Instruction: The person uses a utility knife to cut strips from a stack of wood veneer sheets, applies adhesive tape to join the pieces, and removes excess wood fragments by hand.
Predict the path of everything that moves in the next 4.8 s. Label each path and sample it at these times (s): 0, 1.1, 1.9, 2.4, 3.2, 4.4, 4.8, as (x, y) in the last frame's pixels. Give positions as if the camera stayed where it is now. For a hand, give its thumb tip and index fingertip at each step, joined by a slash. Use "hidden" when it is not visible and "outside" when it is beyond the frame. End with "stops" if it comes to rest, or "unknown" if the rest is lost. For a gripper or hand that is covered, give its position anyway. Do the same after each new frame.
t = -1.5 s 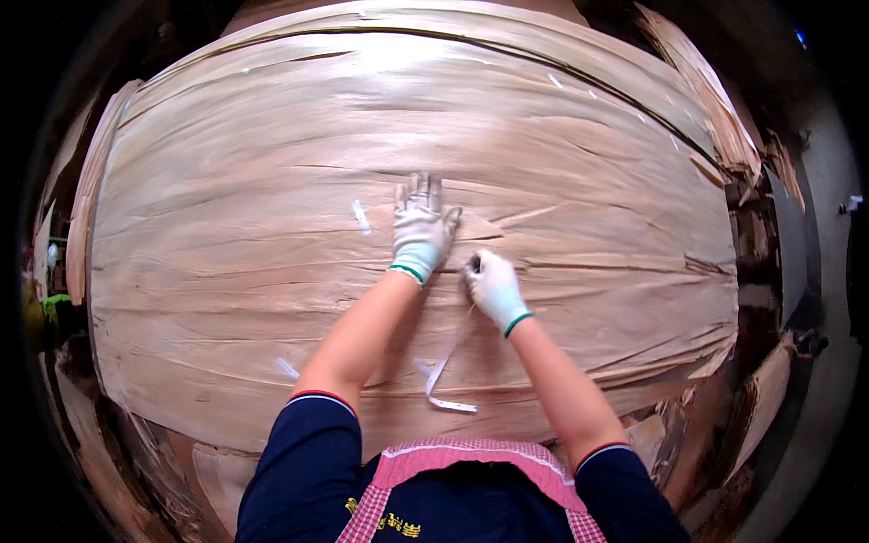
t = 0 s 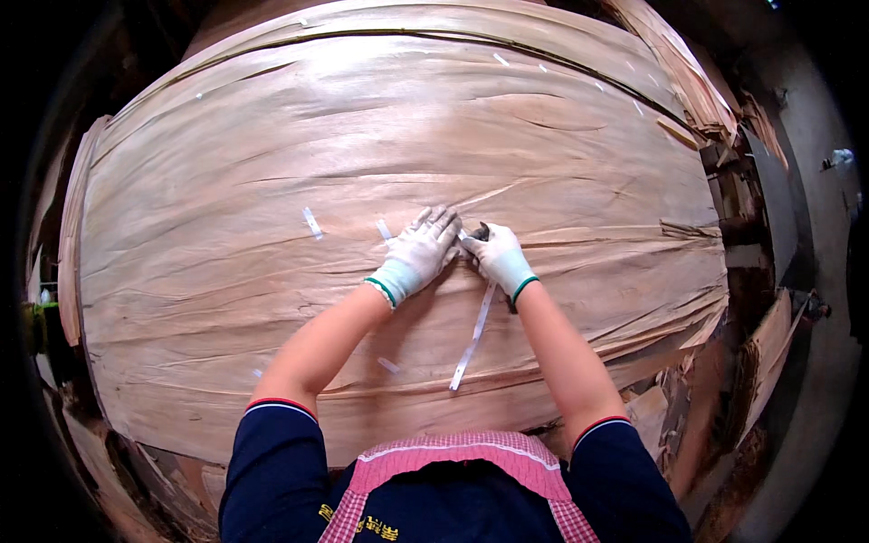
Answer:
dark utility knife: (494, 263) (545, 320) (761, 374) (686, 314) (552, 203) (605, 152) (615, 165)
white tape strip: (478, 329) (469, 333) (734, 388) (685, 348) (518, 173) (583, 136) (596, 123)
left hand: (453, 248)/(457, 218) (448, 312)/(446, 284) (646, 363)/(649, 324) (674, 287)/(675, 277) (481, 113)/(478, 113) (541, 129)/(543, 112) (556, 108)/(561, 99)
right hand: (465, 237)/(469, 240) (561, 271)/(562, 271) (752, 363)/(762, 356) (675, 314)/(674, 292) (524, 172)/(522, 177) (571, 116)/(575, 125) (586, 111)/(591, 114)

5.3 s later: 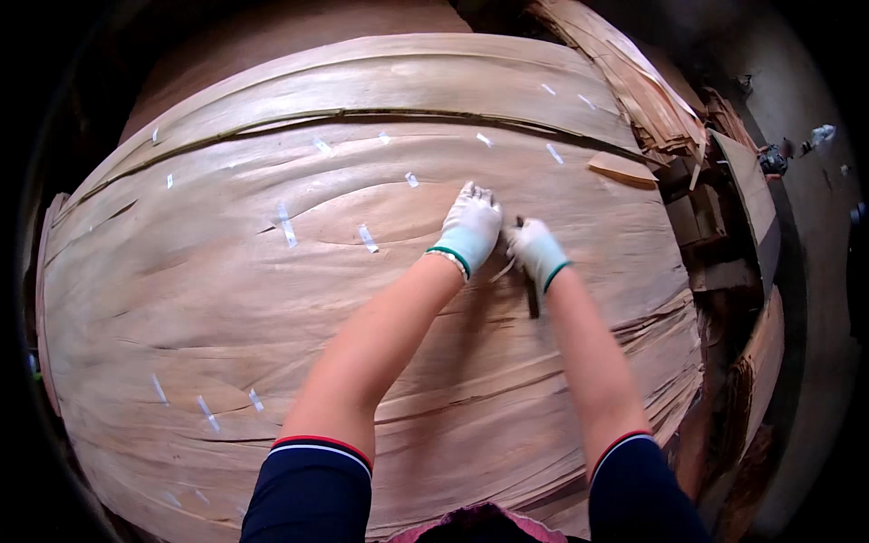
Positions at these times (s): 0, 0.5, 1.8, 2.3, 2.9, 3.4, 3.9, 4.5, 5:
dark utility knife: (528, 282) (613, 460) (793, 387) (763, 294) (732, 196) (673, 117) (620, 81) (605, 109) (633, 114)
white tape strip: (508, 263) (612, 413) (790, 385) (759, 289) (727, 193) (667, 118) (617, 87) (619, 102) (620, 114)
narrow veneer scrap: hidden hidden (782, 408) (725, 308) (625, 203) (561, 185) stops
left hand: (491, 213)/(493, 203) (302, 456)/(291, 432) (589, 444)/(593, 424) (719, 344)/(715, 335) (694, 214)/(687, 211) (643, 139)/(635, 137) (637, 132)/(626, 124) (622, 135)/(613, 128) (619, 135)/(610, 130)
right hand: (496, 228)/(502, 237) (616, 420)/(607, 416) (794, 390)/(786, 388) (761, 293)/(759, 293) (730, 197)/(729, 197) (671, 120)/(669, 122) (622, 87)/(619, 89) (610, 116)/(602, 107) (619, 111)/(615, 105)

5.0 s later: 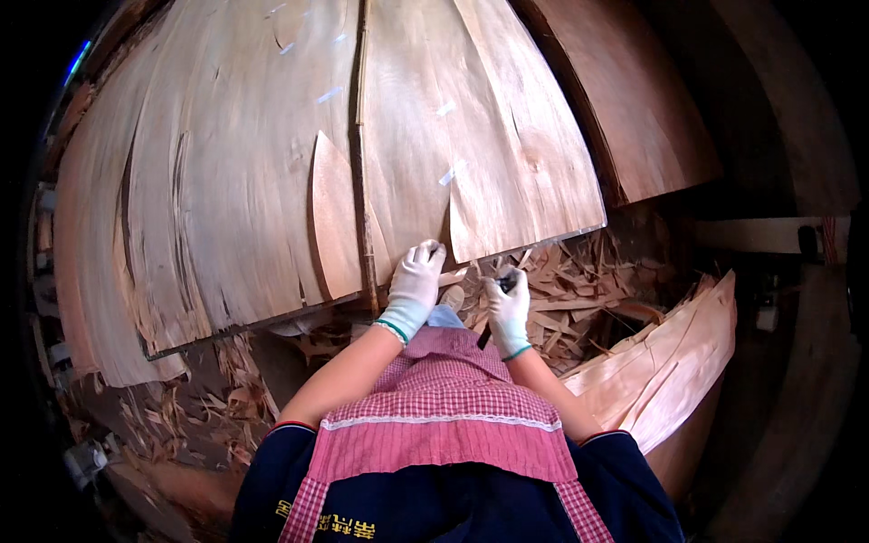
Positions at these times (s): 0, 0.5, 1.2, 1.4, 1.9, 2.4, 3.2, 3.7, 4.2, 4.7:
dark utility knife: (496, 310) (523, 290) (540, 355) (544, 339) (548, 290) (486, 234) (424, 208) (388, 194) (359, 210) (418, 222)
white tape strip: (483, 276) (504, 287) (530, 300) (536, 304) (533, 276) (462, 229) (404, 211) (370, 201) (384, 215) (397, 228)
long bamboo stick: (360, 122) (360, 122) (360, 122) (360, 122) (360, 122) (360, 122) (360, 122) (360, 122) (360, 122) (347, 108)
pointed veneer patch: (334, 217) (334, 217) (334, 217) (334, 217) (334, 217) (336, 221) (352, 208) stops
left hand: (439, 266)/(443, 246) (442, 255)/(448, 232) (465, 221)/(470, 191) (461, 222)/(469, 195) (470, 288)/(473, 267) (330, 176)/(332, 158) (345, 152)/(343, 132) (340, 233)/(308, 204) (348, 242)/(336, 212) (393, 312)/(375, 302)
right hand: (489, 273)/(501, 269) (506, 279)/(517, 279) (541, 319)/(548, 322) (537, 304)/(547, 304) (532, 285)/(528, 277) (472, 230)/(475, 232) (368, 127)/(374, 124) (374, 198)/(381, 196) (352, 217)/(360, 208) (403, 229)/(411, 224)

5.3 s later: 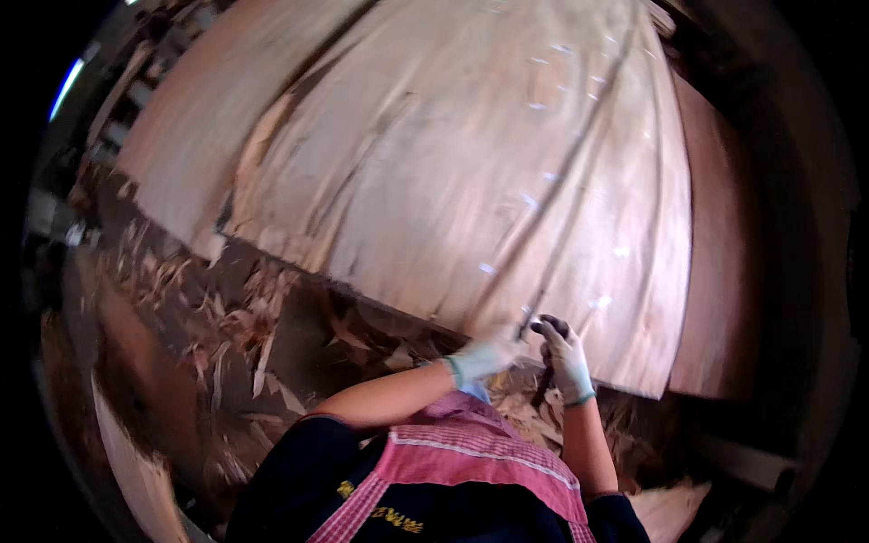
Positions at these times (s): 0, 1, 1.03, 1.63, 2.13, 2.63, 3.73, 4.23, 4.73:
dark utility knife: (547, 367) (474, 366) (472, 364) (494, 439) (515, 441) (515, 462) (522, 458) (509, 372) (453, 359)
white tape strip: hidden hidden hidden (453, 431) (481, 483) (459, 461) (495, 427) (402, 385) (319, 336)
long bamboo stick: (587, 183) (621, 256) stops
left hand: (533, 344)/(522, 349) (403, 334)/(405, 333) (410, 343)/(414, 341) (468, 454)/(469, 444) (478, 446)/(483, 433) (477, 451)/(486, 447) (471, 384)/(471, 383) (473, 342)/(465, 344) (251, 304)/(251, 307)
right hand: (549, 325)/(545, 324) (456, 369)/(453, 364) (460, 367)/(456, 363) (474, 422)/(470, 415) (501, 443)/(508, 436) (501, 461)/(507, 456) (514, 435)/(509, 430) (501, 358)/(503, 356) (447, 363)/(454, 352)

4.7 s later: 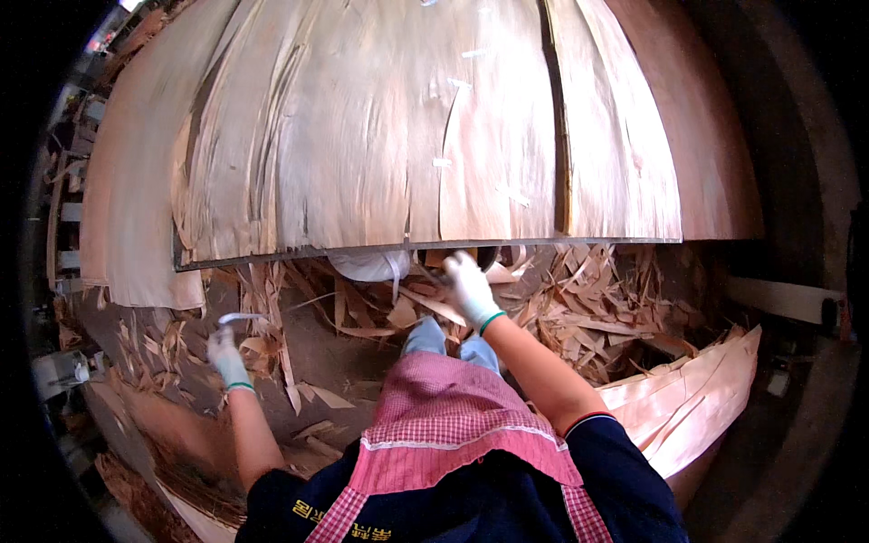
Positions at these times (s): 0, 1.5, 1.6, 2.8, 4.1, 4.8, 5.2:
dark utility knife: (449, 277) (567, 252) (567, 247) (492, 492) hidden (192, 425) (181, 259)
white tape strip: (292, 307) (459, 216) (461, 215) (476, 211) stops
wide tapered veneer piece: hidden hidden hidden (618, 512) (552, 464) (188, 398) (154, 357)
left hand: (233, 319)/(236, 322) (523, 242)/(521, 213) (524, 241)/(525, 213) (592, 403)/(596, 395) (496, 511)/(517, 497) (192, 427)/(190, 412) (147, 372)/(148, 365)
right hand: (445, 284)/(447, 269) (554, 246)/(555, 243) (556, 250)/(557, 243) (479, 502)/(484, 490) (485, 495)/(483, 482) (171, 413)/(175, 402) (178, 266)/(180, 251)

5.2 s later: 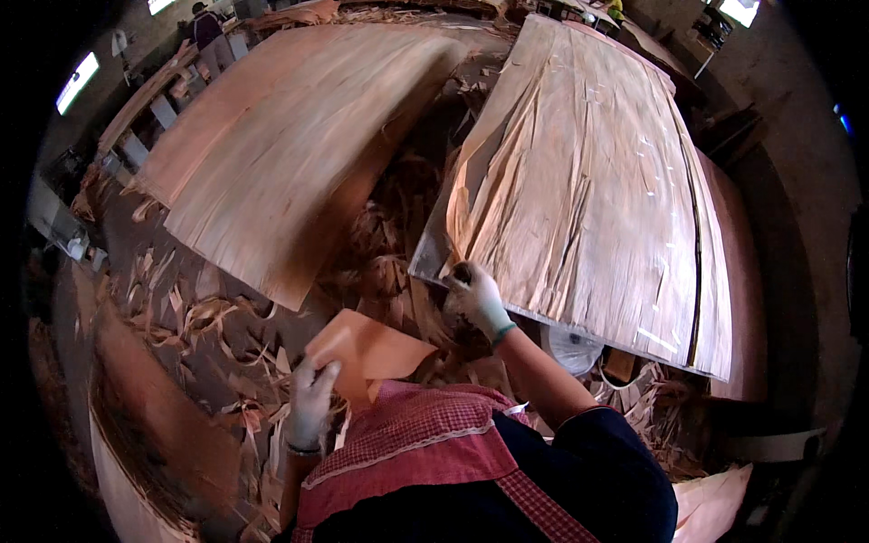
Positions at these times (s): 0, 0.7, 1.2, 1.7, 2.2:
dark utility knife: (460, 276) (469, 273) (374, 124) (422, 155) (466, 220)
wide tapered veneer piece: (364, 353) (295, 208) (351, 146) (392, 150) (416, 198)
long thin veneer strip: (456, 210) (472, 155) (457, 152) (457, 152) (460, 188)
left hand: (343, 365)/(343, 357) (275, 191)/(280, 193) (352, 135)/(354, 140) (429, 114)/(434, 118) (412, 176)/(410, 178)
right hand: (454, 279)/(457, 267) (459, 247)/(463, 255) (370, 127)/(372, 105) (414, 153)/(420, 154) (472, 210)/(470, 217)

